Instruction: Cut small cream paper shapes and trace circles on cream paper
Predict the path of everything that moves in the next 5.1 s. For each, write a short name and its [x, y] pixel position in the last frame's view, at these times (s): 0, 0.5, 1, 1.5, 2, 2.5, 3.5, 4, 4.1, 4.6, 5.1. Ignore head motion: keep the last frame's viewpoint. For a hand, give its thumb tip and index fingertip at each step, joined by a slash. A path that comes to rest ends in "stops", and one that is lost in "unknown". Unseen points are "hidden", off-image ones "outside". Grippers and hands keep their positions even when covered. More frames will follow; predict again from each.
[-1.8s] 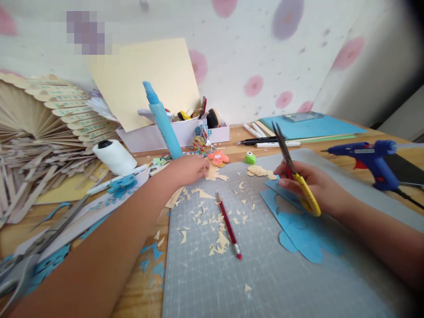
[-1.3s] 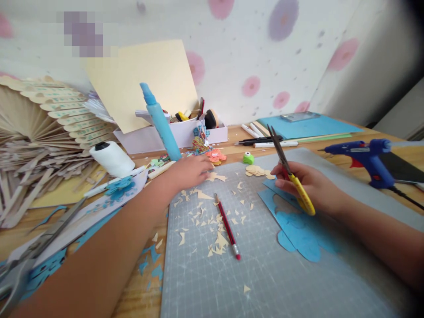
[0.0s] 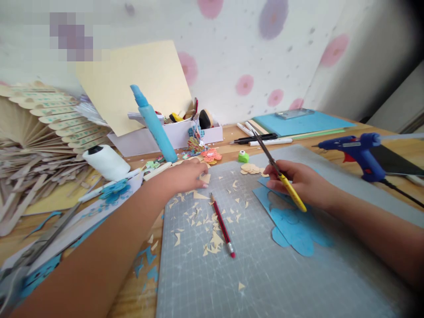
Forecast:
yellow and red handled scissors: [281, 176] [280, 176] [280, 177] [280, 179] [280, 190] [270, 219] [269, 230] [268, 231] [266, 230] [269, 231] [270, 232]
small cream paper piece: hidden hidden hidden [204, 166] [184, 181] [188, 197] [204, 220] [205, 221] [204, 221] [196, 216] [200, 221]
left hand: [204, 183]/[205, 176] [204, 181]/[203, 176] [199, 168]/[201, 169] [205, 173]/[213, 165] [198, 173]/[183, 177] [200, 203]/[181, 208] [213, 221]/[196, 225] [213, 225]/[193, 231] [212, 225]/[192, 231] [202, 218]/[196, 219] [206, 220]/[198, 222]
right hand: [263, 185]/[266, 179] [262, 185]/[265, 179] [262, 185]/[266, 179] [262, 185]/[264, 179] [270, 203]/[265, 202] [258, 238]/[275, 224] [271, 250]/[271, 255] [266, 248]/[270, 259] [261, 248]/[270, 257] [266, 249]/[272, 245] [264, 247]/[267, 256]

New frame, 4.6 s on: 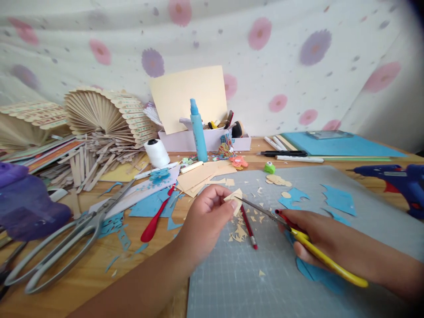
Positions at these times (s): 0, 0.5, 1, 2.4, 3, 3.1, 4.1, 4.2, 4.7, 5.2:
left hand: [239, 202]/[233, 203] [242, 204]/[235, 205] [244, 206]/[236, 210] [238, 203]/[230, 211] [241, 200]/[230, 200] [241, 199]/[230, 201] [242, 204]/[234, 209] [242, 205]/[232, 210] [238, 202]/[230, 213] [237, 203]/[228, 215]
right hand: [289, 246]/[294, 244] [288, 243]/[289, 252] [288, 242]/[291, 254] [288, 242]/[287, 240] [292, 256]/[285, 255] [291, 253]/[286, 255] [289, 258]/[281, 254] [287, 257]/[282, 255] [285, 248]/[290, 252] [302, 268]/[288, 248]

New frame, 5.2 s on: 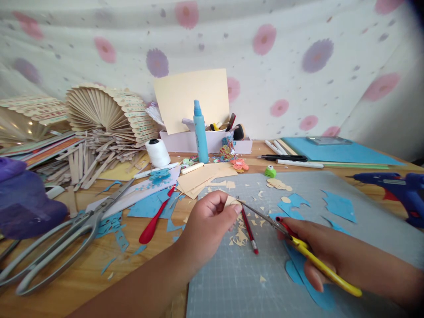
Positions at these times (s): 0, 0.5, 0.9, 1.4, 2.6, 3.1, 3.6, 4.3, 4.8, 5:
yellow and red handled scissors: [293, 240] [293, 241] [294, 241] [294, 239] [291, 233] [292, 240] [293, 244] [295, 236] [298, 221] [303, 212]
small cream paper piece: [233, 203] [233, 204] [233, 204] [235, 206] [239, 204] [235, 210] [236, 214] [227, 202] [246, 216] [243, 213]
left hand: [240, 206]/[230, 218] [242, 208]/[231, 219] [243, 211]/[231, 221] [243, 211]/[230, 216] [248, 208]/[240, 213] [252, 215]/[241, 225] [249, 221]/[240, 227] [240, 204]/[242, 206] [247, 221]/[254, 212] [246, 218]/[248, 199]
right hand: [304, 274]/[290, 253] [305, 274]/[291, 255] [303, 261]/[298, 265] [303, 268]/[291, 255] [284, 251]/[281, 247] [290, 262]/[284, 251] [289, 258]/[289, 260] [290, 255]/[288, 252] [275, 229]/[285, 233] [283, 222]/[293, 228]

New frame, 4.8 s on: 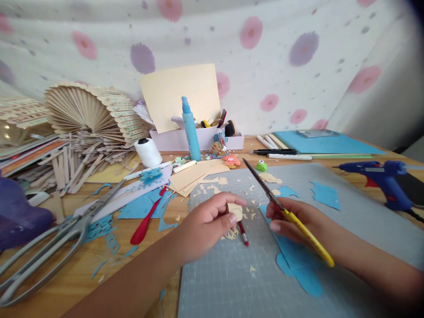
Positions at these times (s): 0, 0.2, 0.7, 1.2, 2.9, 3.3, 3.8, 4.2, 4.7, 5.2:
yellow and red handled scissors: [285, 212] [288, 204] [276, 223] [275, 226] [278, 228] stops
small cream paper piece: [235, 211] [233, 208] [218, 189] [223, 194] [221, 200] [222, 195] [227, 200] [231, 202] [231, 199] [232, 199]
left hand: [236, 215]/[243, 207] [235, 213]/[238, 194] [222, 191]/[217, 200] [228, 195]/[224, 204] [231, 205]/[224, 210] [229, 203]/[224, 205] [232, 203]/[233, 214] [230, 204]/[229, 221] [232, 205]/[232, 212] [234, 207]/[233, 214]
right hand: [263, 222]/[273, 225] [270, 214]/[280, 220] [266, 238]/[267, 225] [266, 240]/[268, 230] [273, 242]/[273, 237] [274, 242]/[275, 235] [271, 240]/[271, 239] [270, 240]/[271, 239] [271, 239]/[266, 239] [269, 240]/[266, 240]

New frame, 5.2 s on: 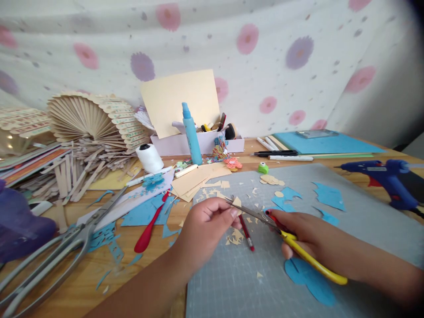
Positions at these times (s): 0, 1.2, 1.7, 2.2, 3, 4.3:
small cream paper piece: [237, 203] [225, 207] [227, 207] [231, 211] [233, 208] [227, 199]
left hand: [239, 211]/[238, 218] [237, 208]/[227, 211] [237, 210]/[230, 212] [240, 217]/[234, 215] [234, 209]/[232, 214] [235, 204]/[227, 207]
right hand: [275, 245]/[272, 244] [280, 250]/[272, 238] [276, 246]/[269, 239] [277, 244]/[278, 236] [284, 235]/[283, 230] [285, 248]/[283, 252]

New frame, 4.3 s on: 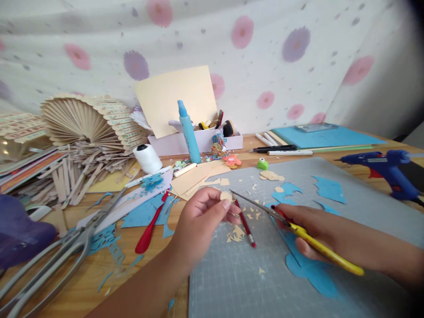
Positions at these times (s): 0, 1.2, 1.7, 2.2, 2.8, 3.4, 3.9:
small cream paper piece: [226, 197] [231, 203] [229, 207] [233, 213] [229, 206] stops
left hand: [235, 201]/[226, 204] [234, 207]/[227, 219] [231, 210]/[227, 218] [235, 215]/[228, 222] [236, 209]/[223, 212] [238, 205]/[229, 208] [239, 208]/[228, 215]
right hand: [286, 243]/[285, 247] [283, 245]/[284, 248] [289, 248]/[285, 254] [288, 248]/[296, 259] [287, 246]/[284, 246] [288, 243]/[289, 245] [288, 251]/[288, 253]

